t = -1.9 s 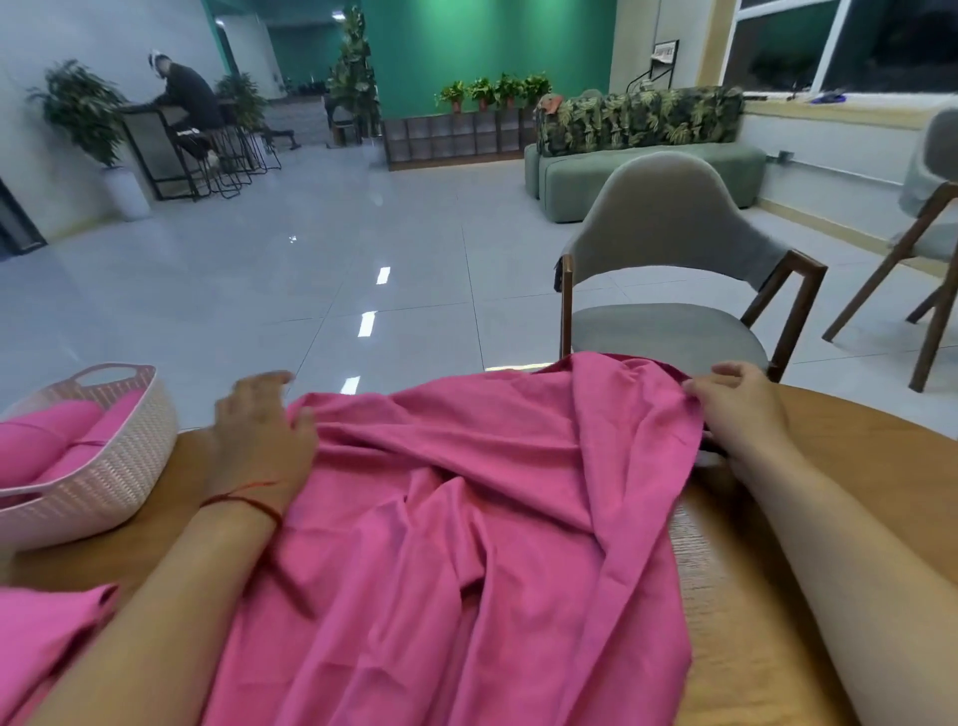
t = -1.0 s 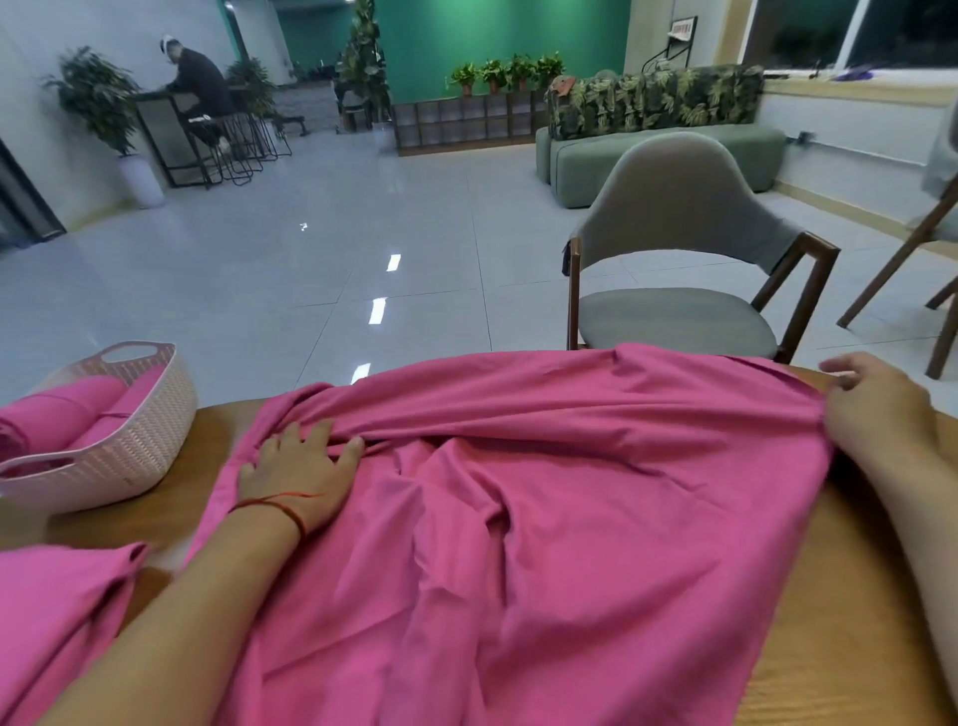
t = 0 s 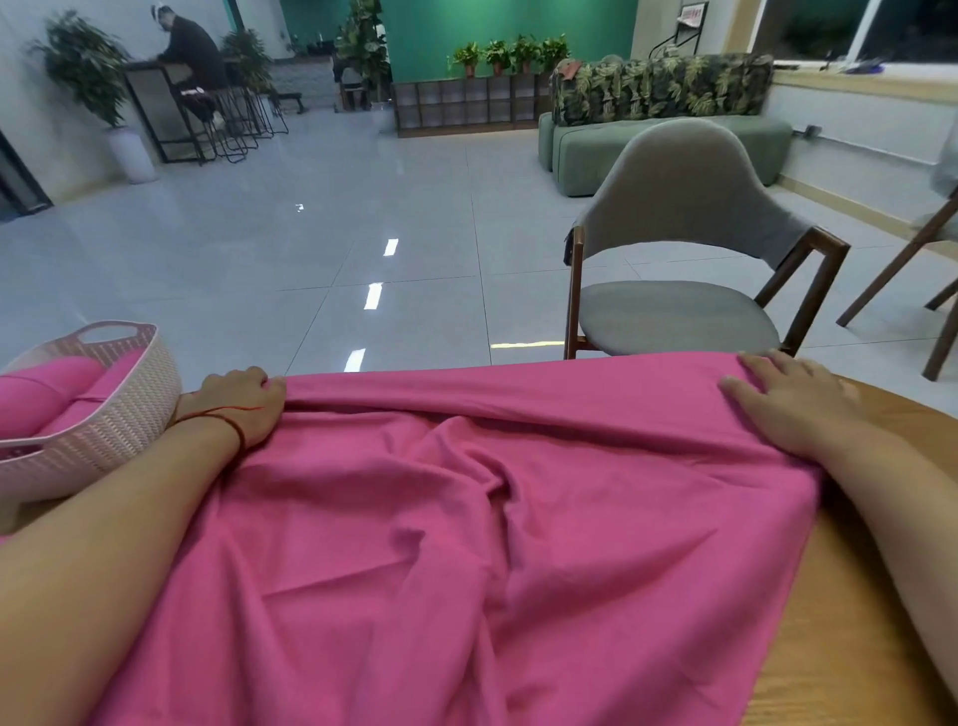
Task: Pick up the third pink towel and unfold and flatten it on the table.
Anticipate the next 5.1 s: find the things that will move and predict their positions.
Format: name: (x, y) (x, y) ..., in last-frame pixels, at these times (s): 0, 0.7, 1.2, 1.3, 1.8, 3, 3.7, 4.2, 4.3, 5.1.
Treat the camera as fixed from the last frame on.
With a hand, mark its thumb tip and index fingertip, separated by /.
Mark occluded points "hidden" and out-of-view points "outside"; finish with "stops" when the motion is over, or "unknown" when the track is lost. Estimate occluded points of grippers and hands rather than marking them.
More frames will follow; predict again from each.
large pink towel: (494, 524) (486, 545) (518, 579) (524, 580) (528, 590) outside outside outside outside outside
left hand: (279, 374)/(264, 385) (300, 406)/(237, 368) (304, 396)/(232, 371) (298, 386)/(253, 378) (293, 446)/(256, 420) outside outside outside outside outside
right hand: (725, 373)/(742, 351) (686, 442)/(695, 396) (783, 617)/(730, 496) (805, 615)/(751, 494) (756, 513)/(730, 487) outside/(922, 695) outside outside outside outside/(914, 622)

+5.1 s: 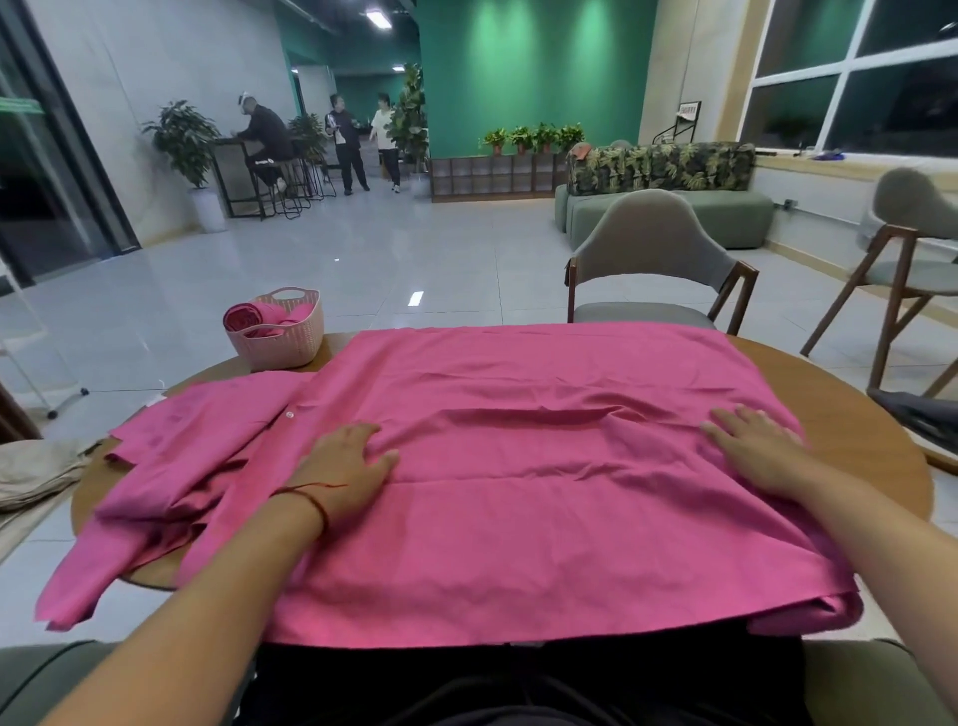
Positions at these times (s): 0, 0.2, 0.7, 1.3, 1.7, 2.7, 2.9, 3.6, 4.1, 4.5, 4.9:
large pink towel: (539, 464) (534, 455) (543, 450) (553, 454) (557, 452) (564, 402) (557, 395) (547, 460) (546, 437) (553, 481) (561, 504)
left hand: (390, 454)/(372, 434) (417, 439)/(394, 415) (404, 448)/(391, 417) (375, 585)/(381, 498) (263, 574)/(319, 527) (156, 391)/(185, 400) (168, 369)/(193, 382) (219, 328)/(239, 352) (351, 440)/(318, 411) (339, 503)/(317, 467) (287, 525)/(281, 528)
right hand: (703, 418)/(712, 411) (699, 409)/(711, 393) (681, 455)/(683, 419) (815, 601)/(748, 515) (957, 577)/(898, 541) outside outside/(952, 407) (873, 342)/(845, 361) (763, 442)/(770, 415) (822, 514)/(826, 522) (902, 565)/(914, 573)

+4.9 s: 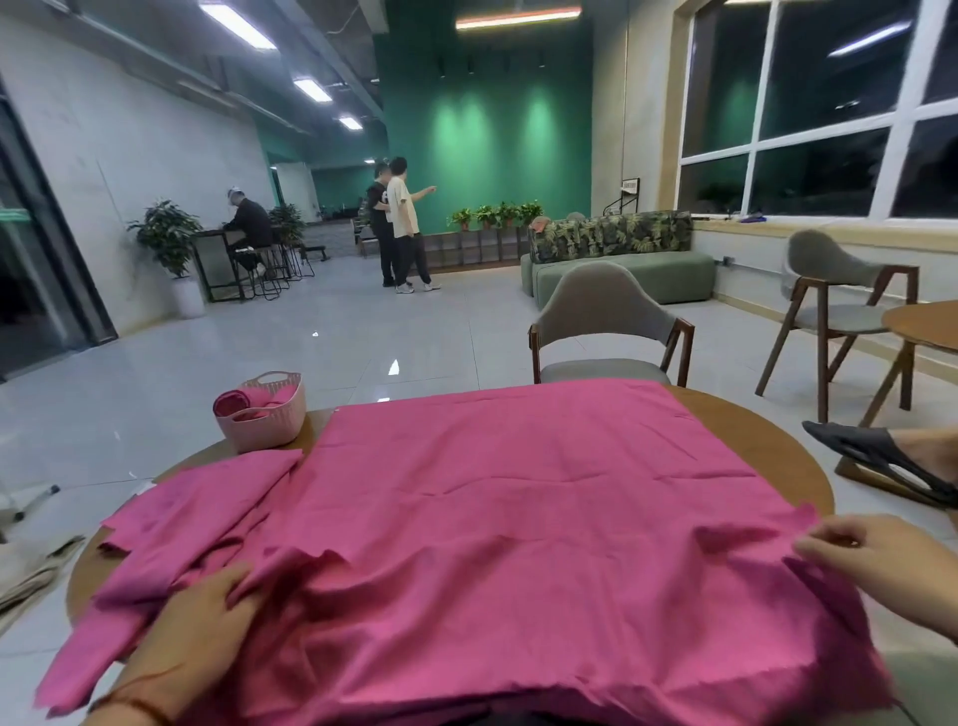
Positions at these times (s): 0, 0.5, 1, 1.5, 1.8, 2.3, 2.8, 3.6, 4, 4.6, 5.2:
large pink towel: (516, 546) (514, 483) (511, 519) (507, 552) (506, 554) (506, 525) (522, 526) (512, 552) (512, 551) (515, 565) (506, 491)
left hand: (276, 591)/(271, 595) (310, 440)/(298, 444) (349, 508)/(312, 496) (307, 589)/(294, 579) (259, 455)/(261, 463) (296, 421)/(288, 421) (334, 476)/(319, 456) (286, 580)/(266, 550) (275, 534)/(273, 543) (256, 446)/(256, 455) (314, 406)/(313, 411)
right hand: (799, 571)/(803, 575) (696, 412)/(694, 408) (683, 482)/(703, 456) (746, 531)/(751, 519) (749, 416)/(736, 410) (680, 400)/(692, 400) (682, 448)/(698, 438) (749, 526)/(773, 512) (759, 487)/(760, 488) (765, 402)/(768, 406) (676, 365)/(681, 371)

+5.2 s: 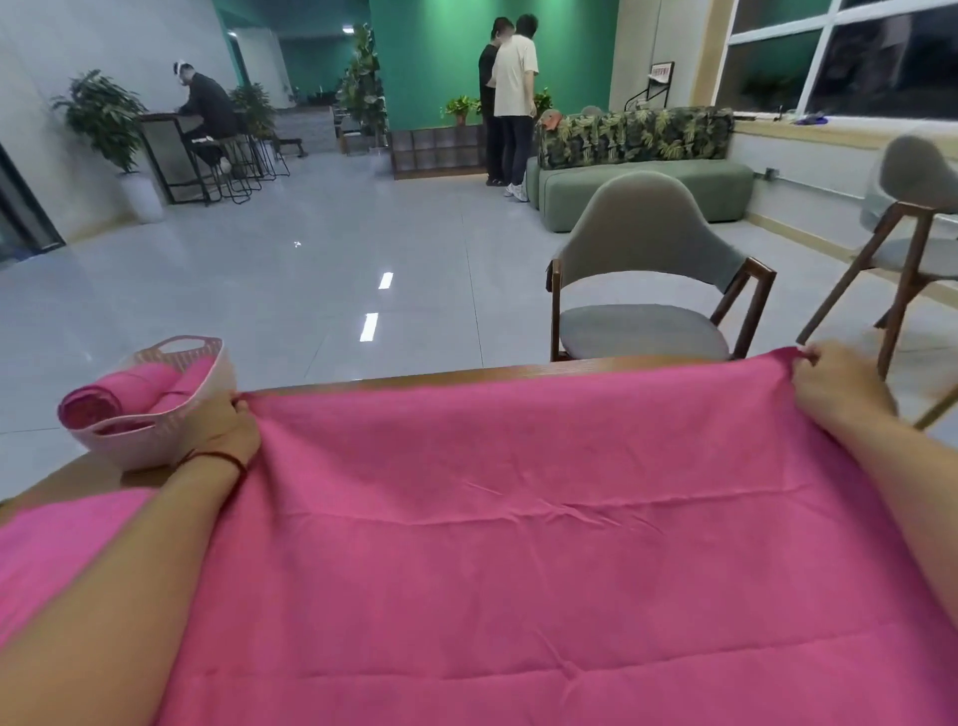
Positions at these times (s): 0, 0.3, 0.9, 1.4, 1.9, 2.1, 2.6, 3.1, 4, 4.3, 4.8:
large pink towel: (531, 554) (525, 534) (538, 538) (536, 528) (534, 520) (534, 524) (521, 532) (517, 533) (552, 543) (564, 542) (562, 534)
left hand: (234, 405)/(236, 409) (261, 439)/(261, 441) (266, 395)/(265, 402) (283, 415)/(277, 425) (280, 416)/(272, 424) (311, 403)/(315, 407) (480, 401)/(475, 402) (477, 390)/(474, 395) (599, 439)/(592, 426) (640, 448)/(633, 416) (638, 446)/(632, 410)
right hand: (808, 360)/(806, 366) (782, 390)/(776, 396) (811, 368)/(818, 370) (789, 384)/(785, 388) (776, 376)/(779, 384) (778, 377)/(778, 385) (779, 374)/(781, 379) (781, 377)/(785, 385) (820, 430)/(832, 411) (809, 411)/(828, 396) (782, 388)/(783, 378)

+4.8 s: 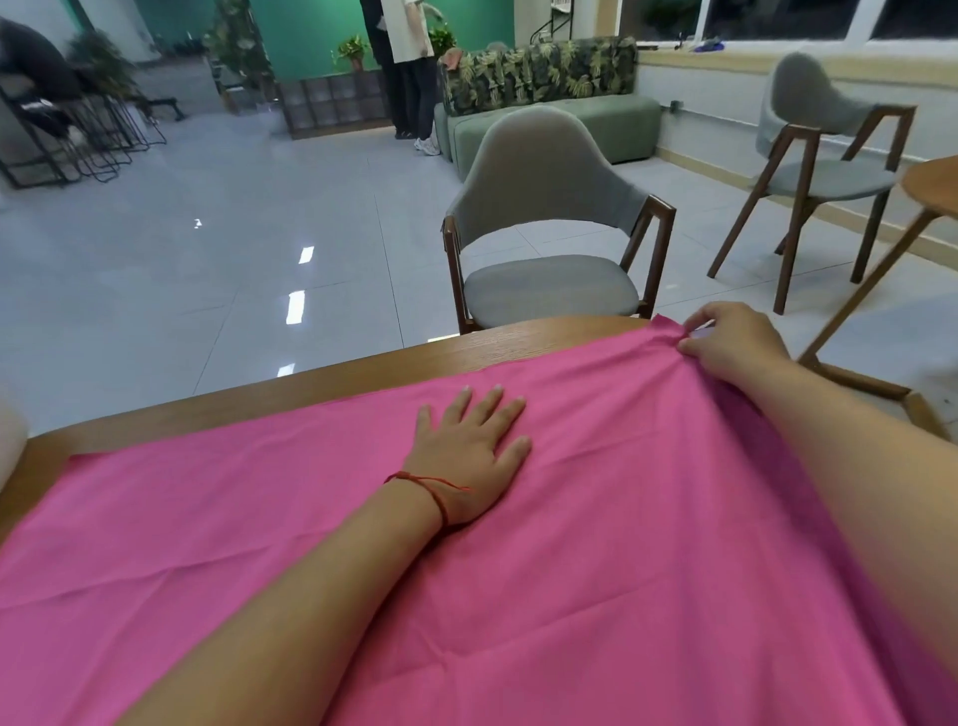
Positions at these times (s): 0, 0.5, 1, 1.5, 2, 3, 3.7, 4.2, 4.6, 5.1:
large pink towel: (457, 546) (448, 555) (475, 634) (519, 679) (537, 683) (560, 684) (653, 677) (673, 666) (643, 640) (670, 679)
left hand: (526, 436)/(521, 392) (545, 445)/(522, 390) (647, 501)/(617, 444) (674, 515)/(634, 448) (668, 512)/(632, 448) (675, 465)/(650, 448) (746, 433)/(772, 442) (764, 391)/(761, 368) (682, 417)/(669, 404) (697, 445)/(666, 400)
right hand: (681, 341)/(681, 330) (756, 368)/(760, 349) (953, 588)/(944, 579) outside outside outside outside outside outside unknown

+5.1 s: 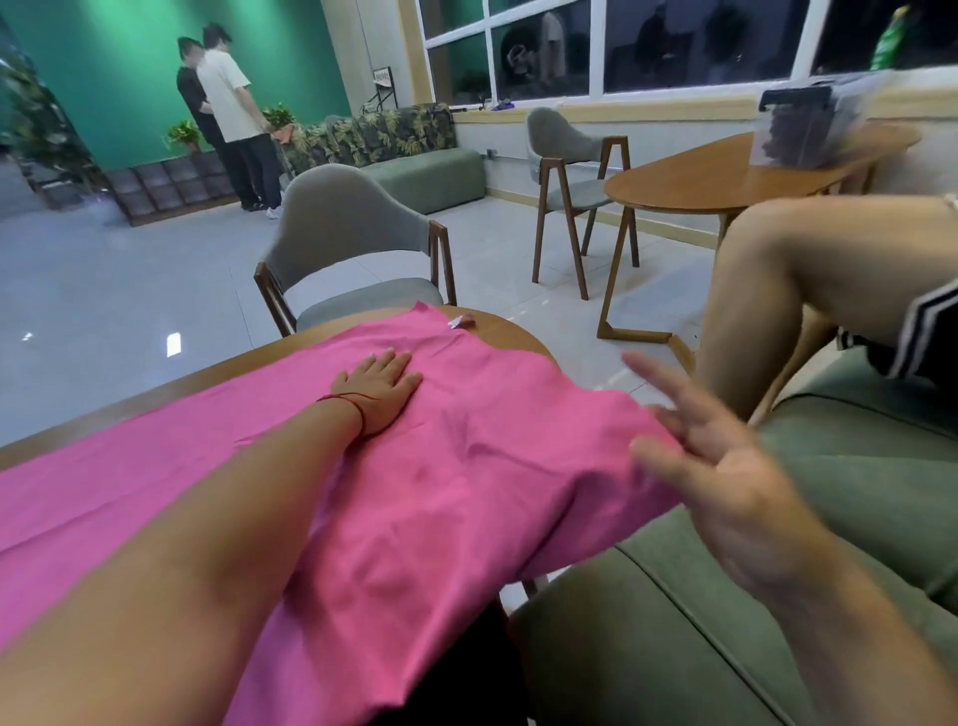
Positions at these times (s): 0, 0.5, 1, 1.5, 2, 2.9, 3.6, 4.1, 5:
large pink towel: (344, 494) (344, 496) (336, 494) (358, 501) (378, 507) (248, 550) (238, 541) (239, 509) (153, 542)
left hand: (417, 374)/(405, 353) (416, 373)/(405, 352) (425, 369)/(418, 354) (488, 373)/(500, 368) (485, 358)/(490, 357) (261, 465)/(268, 462) outside outside outside
right hand: (637, 425)/(626, 362) (676, 439)/(661, 422) (651, 491)/(645, 473) (630, 463)/(621, 445) (676, 443)/(651, 435) (500, 452)/(490, 436) (362, 436)/(376, 406) (347, 417)/(365, 393) outside

